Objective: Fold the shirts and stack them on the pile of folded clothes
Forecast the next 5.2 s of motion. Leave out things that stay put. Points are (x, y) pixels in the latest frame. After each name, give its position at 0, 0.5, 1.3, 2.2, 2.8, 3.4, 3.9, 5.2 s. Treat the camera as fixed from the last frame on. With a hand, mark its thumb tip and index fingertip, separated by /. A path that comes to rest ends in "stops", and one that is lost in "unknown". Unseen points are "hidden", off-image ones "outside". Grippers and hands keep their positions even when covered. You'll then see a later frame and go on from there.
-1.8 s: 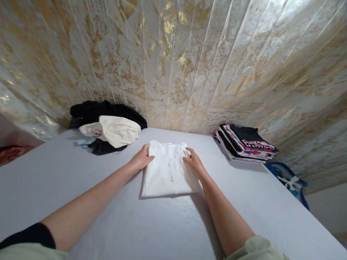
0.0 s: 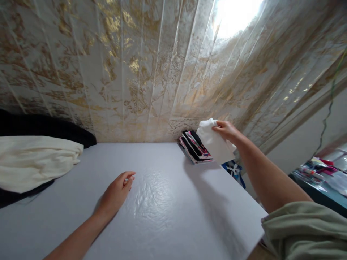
white buttoned shirt: (216, 141) (217, 133) (206, 136) (204, 140) (206, 140) (203, 136) (203, 135) hidden
right hand: (213, 129)/(211, 130) (216, 123)/(216, 124) (203, 131)/(202, 132) (213, 138)/(213, 137) (218, 140)/(220, 141) (199, 145)/(201, 143) (200, 142)/(201, 141) unknown

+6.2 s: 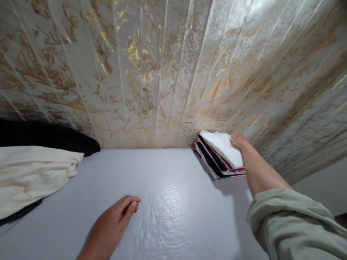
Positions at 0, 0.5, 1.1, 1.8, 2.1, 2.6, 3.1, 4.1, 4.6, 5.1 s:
white buttoned shirt: (224, 147) (223, 147) (223, 147) (226, 146) (224, 146) (230, 146) (225, 147) (233, 154) stops
left hand: (134, 204)/(139, 204) (134, 204)/(138, 205) (135, 204)/(138, 204) (135, 204)/(138, 203) (135, 204)/(139, 204) (135, 204)/(139, 204) (135, 204)/(140, 205) (131, 209)/(137, 212) (119, 207)/(122, 205) outside

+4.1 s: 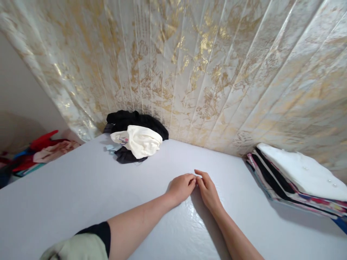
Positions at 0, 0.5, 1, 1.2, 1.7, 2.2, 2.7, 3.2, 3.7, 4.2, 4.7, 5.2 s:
cream cartoon-print T-shirt: (139, 140) (139, 140) (139, 140) (141, 139) (165, 172) (193, 168) (202, 167) (202, 183) (208, 184) (215, 181) (199, 192) (196, 202)
left hand: (195, 180)/(196, 185) (191, 175)/(189, 176) (136, 150)/(130, 151) (141, 143)/(138, 146) (193, 204)/(194, 208) (186, 196)/(189, 186) (163, 171)/(165, 162) (167, 165)/(171, 163) (197, 229)/(208, 236) (184, 197)/(192, 186) (169, 166)/(170, 162) (182, 182)/(185, 178)
right hand: (198, 178)/(194, 172) (198, 179)/(193, 173) (198, 182)/(192, 176) (197, 181)/(192, 177) (211, 173)/(205, 170) (249, 166)/(243, 161) (266, 166)/(259, 159) (237, 190)/(229, 185) (190, 197)/(194, 193) (237, 167)/(227, 170) (227, 182)/(218, 188) (200, 186)/(191, 174)

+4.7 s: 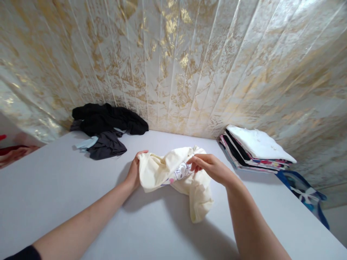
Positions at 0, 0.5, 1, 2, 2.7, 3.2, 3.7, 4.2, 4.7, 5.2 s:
cream cartoon-print T-shirt: (178, 173) (176, 183) (179, 152) (177, 150) (166, 185) (166, 187) (169, 201) (170, 196) stops
left hand: (146, 154)/(147, 151) (159, 166)/(162, 163) (137, 134)/(140, 131) (143, 87)/(138, 63) (155, 169)/(158, 160) (134, 160)/(137, 152) (131, 181)/(137, 180) (158, 142)/(159, 140) (166, 154)/(164, 146) (163, 153)/(161, 145)
right hand: (194, 157)/(189, 165) (176, 168)/(168, 159) (235, 120)/(229, 124) (260, 93)/(257, 89) (185, 181)/(183, 169) (200, 179)/(199, 170) (217, 188)/(211, 188) (199, 150)/(197, 148) (183, 158)/(187, 151) (197, 159)/(202, 153)

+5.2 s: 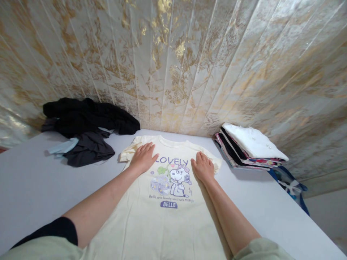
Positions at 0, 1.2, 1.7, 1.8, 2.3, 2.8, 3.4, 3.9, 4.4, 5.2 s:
left hand: (157, 155)/(154, 146) (125, 142)/(123, 140) (124, 142)/(124, 141) (124, 142)/(123, 141) (128, 139)/(125, 138) (154, 161)/(153, 152) (153, 159)/(153, 152) (162, 171)/(165, 162) (165, 170)/(169, 162) (160, 169)/(162, 159)
right hand: (193, 159)/(198, 153) (213, 158)/(213, 155) (218, 159)/(219, 156) (222, 156)/(223, 152) (213, 165)/(217, 156) (206, 168)/(206, 159) (189, 172)/(190, 162) (187, 175)/(182, 168) (181, 171)/(179, 163) (217, 173)/(218, 174)

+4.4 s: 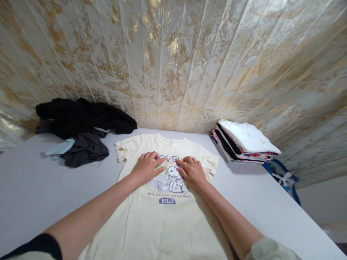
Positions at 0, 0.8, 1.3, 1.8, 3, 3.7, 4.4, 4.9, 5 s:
cream cartoon-print T-shirt: (165, 200) (165, 200) (166, 201) (180, 140) (165, 180) (170, 185) (154, 196) (148, 198) (149, 195)
left hand: (163, 168)/(166, 160) (158, 166)/(160, 157) (167, 176)/(166, 165) unknown
right hand: (179, 168)/(176, 160) (213, 168)/(215, 169) (207, 161)/(206, 166) (123, 149)/(122, 145) (173, 174)/(171, 163) (182, 167)/(177, 162) (204, 151)/(202, 151) (179, 168)/(177, 160) (182, 164)/(180, 157)

